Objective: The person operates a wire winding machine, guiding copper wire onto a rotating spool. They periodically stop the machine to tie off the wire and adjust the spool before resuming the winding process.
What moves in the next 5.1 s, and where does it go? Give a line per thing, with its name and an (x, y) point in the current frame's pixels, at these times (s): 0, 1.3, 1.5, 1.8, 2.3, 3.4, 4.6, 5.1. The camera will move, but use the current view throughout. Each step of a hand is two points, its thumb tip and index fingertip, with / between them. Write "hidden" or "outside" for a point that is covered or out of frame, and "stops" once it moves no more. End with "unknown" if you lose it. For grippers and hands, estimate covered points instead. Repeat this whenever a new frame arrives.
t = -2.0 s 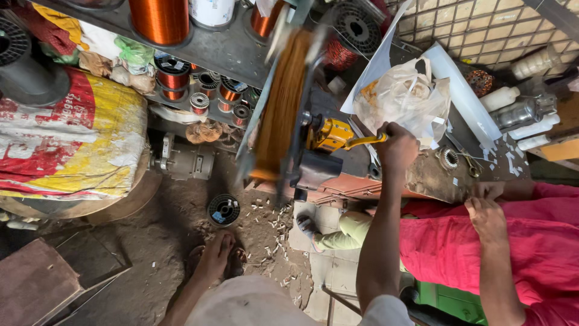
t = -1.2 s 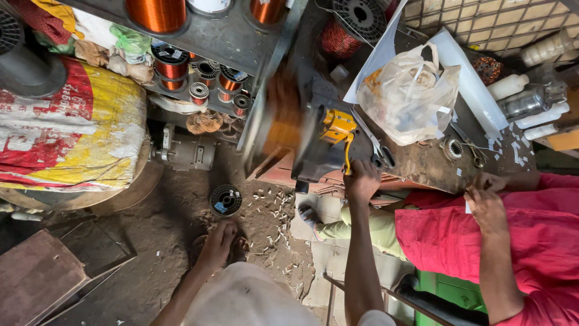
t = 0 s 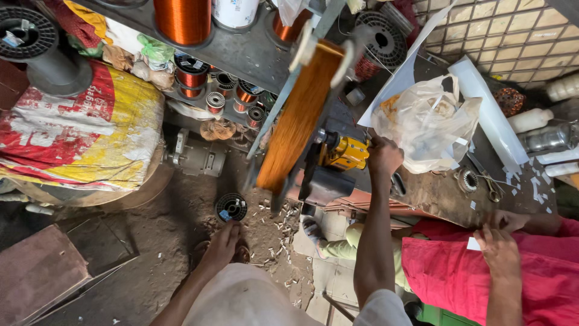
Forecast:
winding spool with copper coil: (299, 118) (293, 132) (296, 131) (296, 131) (302, 126) (300, 116) (292, 127) (290, 121)
yellow crank handle: (367, 145) (365, 167) (362, 174) stops
white tying string: hidden hidden hidden hidden hidden hidden (381, 84) (347, 120)
left hand: (237, 227)/(240, 227) (244, 223)/(246, 226) (242, 240)/(244, 238) (245, 254)/(246, 257) (276, 152)/(279, 149) (272, 161)/(267, 158) (270, 166)/(263, 152) (275, 167)/(269, 152)
right hand: (374, 144)/(373, 141) (360, 178)/(360, 172) (321, 227)/(322, 221) (255, 227)/(250, 217) (252, 232)/(247, 224) (347, 225)/(349, 216) (392, 86)/(390, 85) (387, 134)/(382, 125)

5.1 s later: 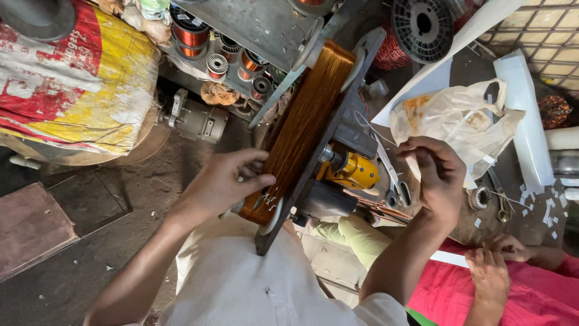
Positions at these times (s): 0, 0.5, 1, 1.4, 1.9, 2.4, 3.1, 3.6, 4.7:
white tying string: (371, 127) (364, 164) (340, 174) (294, 204) (293, 198) (285, 171) (284, 177) (288, 182) (283, 176)
left hand: (273, 182)/(268, 158) (360, 230)/(351, 163) (308, 241)/(309, 223) (278, 199)/(276, 160) (268, 203)/(271, 159) (267, 200)/(269, 157) (259, 184)/(264, 177) (280, 186)/(278, 175) (276, 185)/(276, 173)
right hand: (418, 154)/(414, 142) (365, 213)/(356, 190) (318, 221)/(314, 214) (312, 203)/(304, 188) (314, 200)/(311, 187) (301, 170)/(302, 162) (302, 190)/(303, 177) (292, 189)/(294, 176) (289, 181)/(289, 168)

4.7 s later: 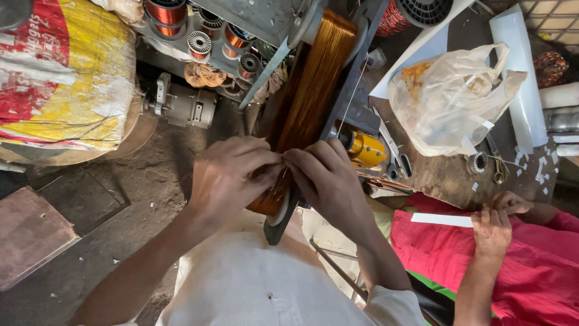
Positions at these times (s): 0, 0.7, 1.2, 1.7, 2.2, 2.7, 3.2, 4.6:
black-handled scissors: (394, 151) (394, 151) (394, 151) (394, 151) (394, 151) (394, 139) (394, 152) (235, 199)
white tying string: (283, 161) (280, 156) (272, 161) (268, 169) (264, 160) (272, 152) (274, 154) (266, 143)
left hand: (276, 171)/(275, 158) (267, 163)/(260, 153) (264, 165)/(264, 156) (256, 178)/(255, 169) (263, 180)/(262, 170) (252, 173)/(245, 162) (241, 184)/(238, 175) (228, 175)/(223, 165)
right hand: (290, 166)/(289, 152) (300, 173)/(280, 158) (300, 179)/(287, 157) (298, 181)/(284, 160) (281, 169)/(271, 153) (402, 147)/(411, 141) (394, 175)/(402, 163) (239, 256)/(209, 222)

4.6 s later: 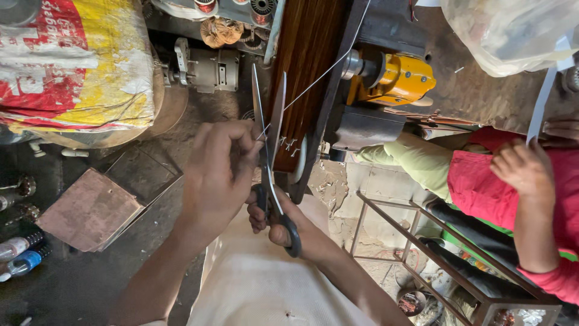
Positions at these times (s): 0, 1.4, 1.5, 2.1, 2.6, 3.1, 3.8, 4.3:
winding spool with copper coil: (303, 63) (303, 63) (303, 63) (311, 47) (319, 80) (329, 12) outside (329, 17)
yellow crank handle: (418, 101) (418, 101) (418, 101) (418, 101) (418, 101) (452, 77) (423, 59) (420, 77)
black-handled scissors: (268, 172) (452, 70) (453, 73) (462, 97) stops
white tying string: (294, 101) outside stops
left hand: (254, 147)/(245, 137) (281, 90)/(277, 74) (282, 112)/(283, 106) (253, 190)/(267, 159) (255, 193)/(263, 189) (258, 176)/(263, 173) (263, 180)/(267, 177) (265, 178)/(267, 175)
right hand: (280, 236)/(247, 198) (448, 102)/(462, 82) (450, 99)/(464, 83) (320, 198)/(307, 160) (373, 226)/(333, 193) (500, 99)/(499, 83) (413, 105)/(416, 96) (417, 114)/(424, 116)

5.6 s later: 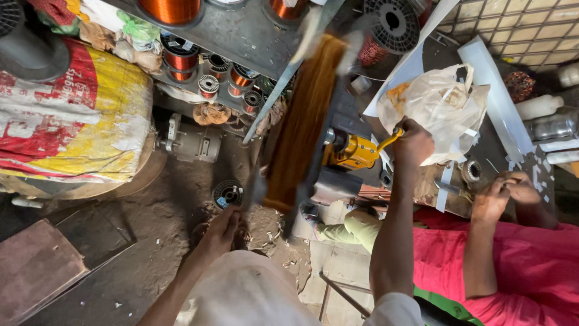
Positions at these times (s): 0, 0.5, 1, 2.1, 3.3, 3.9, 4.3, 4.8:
winding spool with copper coil: (303, 122) (321, 114) (300, 121) (318, 117) (320, 121) (317, 118) (316, 98) (303, 97)
yellow crank handle: (389, 140) (370, 145) (381, 174) (378, 174) (392, 162) (366, 151) (393, 159) (377, 139)
left hand: (240, 213)/(246, 210) (234, 231)/(236, 230) (232, 234)/(236, 233) (233, 237)/(235, 236) (234, 232)/(236, 233) (233, 241)/(235, 240) (234, 235)/(237, 232) (233, 236)/(236, 235)
right hand: (405, 115)/(400, 123) (364, 158)/(364, 154) (396, 170)/(394, 178) (393, 169)/(393, 186) (409, 151)/(409, 159) (367, 161)/(365, 155) (419, 142)/(415, 159) (365, 144)/(371, 139)

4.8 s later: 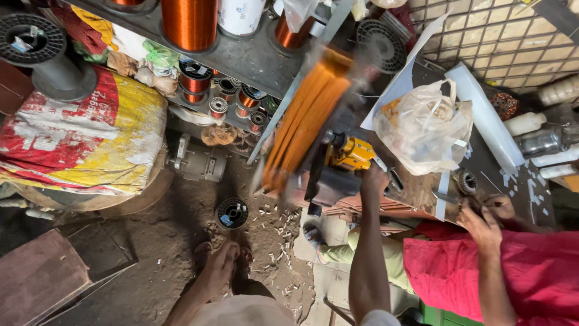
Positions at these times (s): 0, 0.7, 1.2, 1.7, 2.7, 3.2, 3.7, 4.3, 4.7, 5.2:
winding spool with copper coil: (305, 122) (301, 146) (322, 129) (307, 133) (325, 114) (306, 119) (309, 122) (321, 119) (320, 112) (307, 130)
yellow crank handle: (374, 163) (384, 155) (365, 185) (384, 156) (379, 147) (372, 184) (373, 158) (390, 166) (373, 165) (392, 166)
right hand: (362, 166)/(368, 162) (394, 147)/(392, 144) (369, 197)/(367, 198) (390, 147)/(390, 145) (383, 143)/(382, 141) (385, 186)/(383, 197) (371, 153)/(373, 151) (408, 150)/(402, 157) (365, 174)/(366, 167) (416, 149)/(408, 156)

